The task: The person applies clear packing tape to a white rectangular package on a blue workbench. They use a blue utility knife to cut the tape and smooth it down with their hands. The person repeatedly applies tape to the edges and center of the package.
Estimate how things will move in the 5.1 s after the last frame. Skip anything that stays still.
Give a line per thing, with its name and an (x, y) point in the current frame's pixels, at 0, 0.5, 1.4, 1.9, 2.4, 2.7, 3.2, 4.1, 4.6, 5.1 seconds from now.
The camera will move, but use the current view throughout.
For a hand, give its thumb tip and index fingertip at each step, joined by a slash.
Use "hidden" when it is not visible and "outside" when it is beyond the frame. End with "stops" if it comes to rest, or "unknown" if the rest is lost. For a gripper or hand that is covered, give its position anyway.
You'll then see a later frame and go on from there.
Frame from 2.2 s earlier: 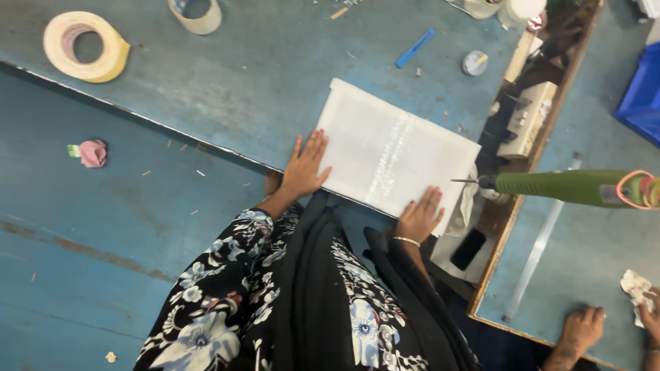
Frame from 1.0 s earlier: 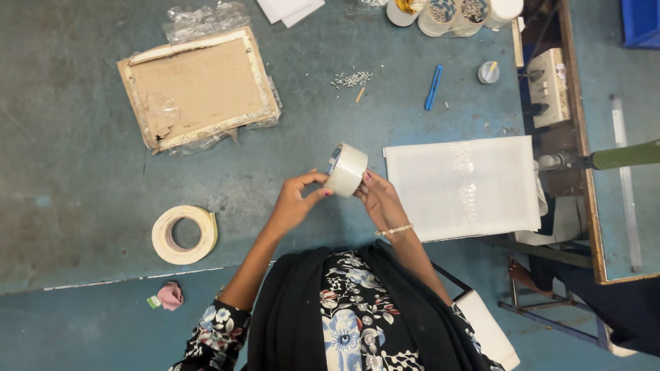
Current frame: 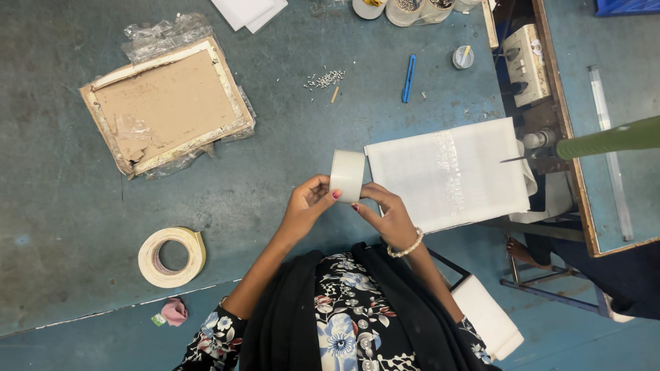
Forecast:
clear packing tape roll: (346, 176) (338, 182) (342, 189) (346, 227) (355, 230) (357, 235) (355, 201) (365, 229) stops
left hand: (338, 196)/(342, 189) (334, 195)/(338, 187) (342, 198)/(337, 183) (344, 218)/(346, 222) (343, 213)/(350, 222) (347, 228)/(360, 230) (325, 192)/(334, 189) (345, 227)/(362, 226) (342, 224)/(362, 223) (343, 220)/(365, 226)
right hand: (357, 209)/(351, 196) (349, 213)/(348, 202) (350, 215)/(347, 207) (364, 213)/(360, 227) (387, 220)/(373, 227) (388, 233)/(374, 236) (370, 234)/(366, 228) (359, 217)/(358, 196) stops

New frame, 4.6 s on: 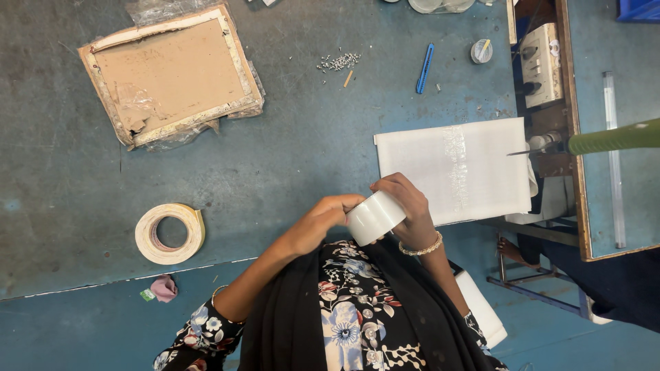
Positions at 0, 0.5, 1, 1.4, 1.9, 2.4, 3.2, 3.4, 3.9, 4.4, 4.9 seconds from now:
clear packing tape roll: (374, 217) (373, 218) (377, 215) (376, 215) (376, 215) (377, 212) (387, 214) (386, 216) (381, 214) (355, 228) (398, 236)
left hand: (349, 213)/(370, 213) (351, 208)/(371, 216) (348, 211)/(370, 210) (360, 204)/(373, 210) (359, 206)/(374, 210) (355, 204)/(374, 210) (366, 211)/(371, 197) (365, 210)/(369, 200) (365, 201)/(376, 210) (325, 202)/(333, 214) (362, 207)/(370, 217)
right hand: (371, 204)/(374, 184) (369, 205)/(371, 186) (373, 199)/(378, 182) (372, 201)/(376, 182) (374, 198)/(378, 180) (371, 196)/(377, 178) (381, 199)/(386, 181) (381, 202)/(385, 183) (382, 201)/(387, 180) (380, 226)/(370, 217) (430, 232)/(417, 232)

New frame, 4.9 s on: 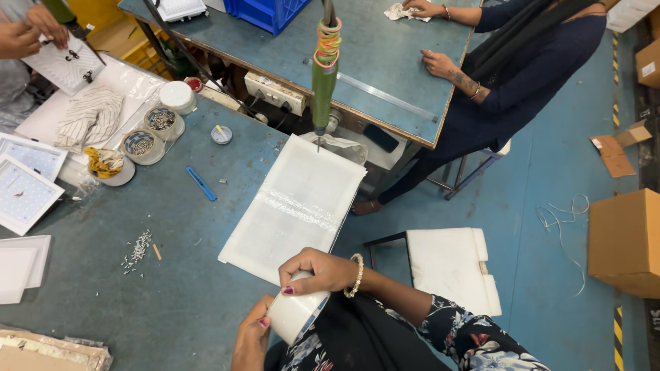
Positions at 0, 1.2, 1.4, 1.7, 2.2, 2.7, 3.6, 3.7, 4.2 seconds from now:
clear packing tape roll: (298, 308) (285, 271) (293, 273) (306, 279) stops
left hand: (265, 319)/(284, 313) (259, 272)/(276, 267) (277, 277)/(292, 276) (284, 290)/(301, 280) (288, 299)/(304, 277) (285, 296)/(302, 277) (290, 294)/(310, 276) (289, 295)/(309, 278) (282, 301)/(290, 271)
right hand: (287, 293)/(291, 297) (310, 290)/(309, 280) (306, 268)/(303, 238) (298, 269)/(287, 252) (302, 270)/(297, 253) (302, 268)/(298, 252) (304, 275)/(299, 257) (304, 274)/(298, 257) (305, 264)/(298, 256)

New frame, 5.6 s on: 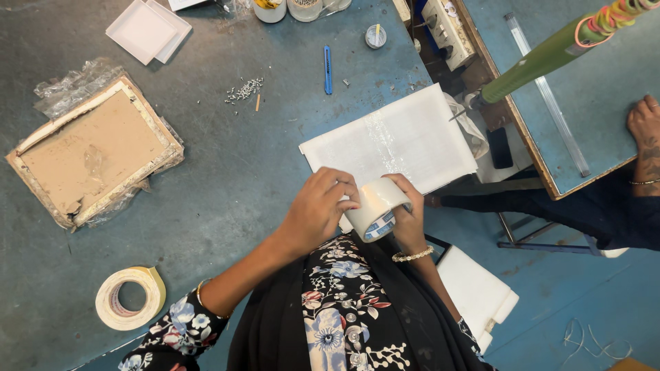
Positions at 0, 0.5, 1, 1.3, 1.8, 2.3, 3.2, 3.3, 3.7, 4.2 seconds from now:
clear packing tape roll: (375, 209) (370, 206) (372, 196) (364, 171) (363, 179) (327, 158) (316, 160) (317, 162) (316, 166) (319, 168)
left hand: (354, 205)/(352, 199) (354, 199)/(346, 190) (368, 189)/(361, 184) (388, 180)/(379, 175) (358, 153)/(345, 150) (316, 130)/(304, 130) (295, 133)/(289, 134) (294, 134)/(288, 133) (290, 135)/(285, 132) (292, 128)/(281, 124)
right hand: (387, 196)/(379, 185) (375, 195)/(368, 180) (375, 191)/(370, 182) (389, 214)/(384, 198) (363, 188)/(356, 185) (317, 152)/(324, 162) (306, 153)/(313, 166) (305, 152)/(314, 165) (303, 153)/(318, 166) (306, 155)/(319, 169)

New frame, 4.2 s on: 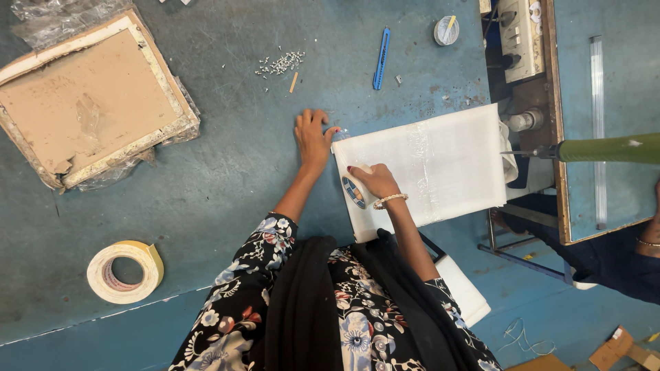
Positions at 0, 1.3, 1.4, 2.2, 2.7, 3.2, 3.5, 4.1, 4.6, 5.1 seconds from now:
clear packing tape roll: (359, 187) (358, 186) (358, 187) (366, 232) (372, 247) (370, 249) (367, 247) (364, 245) (364, 248) (373, 244)
left hand: (338, 129)/(327, 122) (344, 149)/(346, 129) (344, 149)/(346, 129) (341, 146)/(345, 127) (341, 147)/(344, 126) (340, 147)/(343, 126) (340, 146)/(343, 126) (354, 146)/(348, 123) (389, 214)/(371, 180) (382, 261)/(389, 233)
right hand: (348, 170)/(357, 185) (355, 179)/(353, 191) (354, 182)/(353, 193) (366, 219)/(371, 232) (368, 233)/(373, 249) (370, 237)/(373, 249) (367, 233)/(370, 249) (364, 232)/(367, 245) (367, 236)/(366, 245) (380, 234)/(374, 241)

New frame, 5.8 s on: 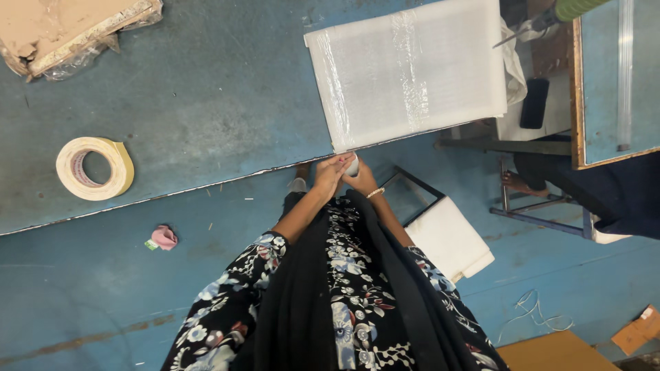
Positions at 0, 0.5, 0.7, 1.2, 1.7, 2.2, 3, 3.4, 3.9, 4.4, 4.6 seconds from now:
clear packing tape roll: (351, 165) (332, 163) (324, 162) (302, 160) (302, 147) (318, 141) (321, 148) (316, 153) (320, 153) (306, 160) (287, 166)
blue utility knife: outside outside outside outside (330, 48) (333, 171) (307, 168) (319, 162) (307, 171) (305, 177) (317, 168)
left hand: (343, 161)/(349, 159) (331, 156)/(338, 154) (317, 154)/(323, 154) (299, 134)/(299, 132) (295, 138)/(294, 138) (312, 134)/(312, 130) (304, 148)/(303, 141) (306, 149)/(302, 141) (303, 152)/(302, 145) (299, 152)/(298, 146) (284, 161)/(282, 160)
right hand: (340, 174)/(347, 156) (342, 156)/(348, 155) (331, 56)/(335, 55) outside (322, 57)/(322, 56) (336, 173)/(328, 175) (314, 154)/(311, 157) (330, 148)/(326, 153) (315, 156)/(311, 162) (314, 159)/(310, 162) (333, 155)/(327, 157)

